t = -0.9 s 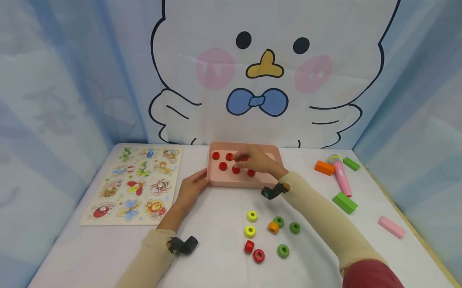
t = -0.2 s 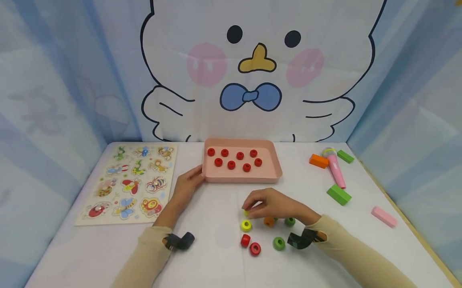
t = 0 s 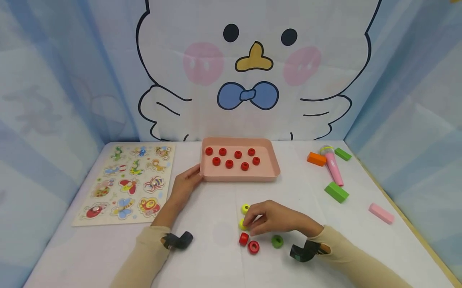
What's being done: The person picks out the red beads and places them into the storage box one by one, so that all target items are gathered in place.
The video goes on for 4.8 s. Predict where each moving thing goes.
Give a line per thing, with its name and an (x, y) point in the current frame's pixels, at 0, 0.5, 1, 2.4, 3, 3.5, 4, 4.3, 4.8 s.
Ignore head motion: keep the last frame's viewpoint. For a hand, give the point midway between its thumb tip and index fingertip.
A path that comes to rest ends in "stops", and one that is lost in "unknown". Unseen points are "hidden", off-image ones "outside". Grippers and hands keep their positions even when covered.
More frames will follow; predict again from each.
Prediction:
red bead: (244, 238) (244, 239) (243, 235) (220, 171) stops
right hand: (248, 228) (244, 237) (244, 233) (220, 168) (226, 168) (244, 182) (251, 215) (255, 233) (254, 248)

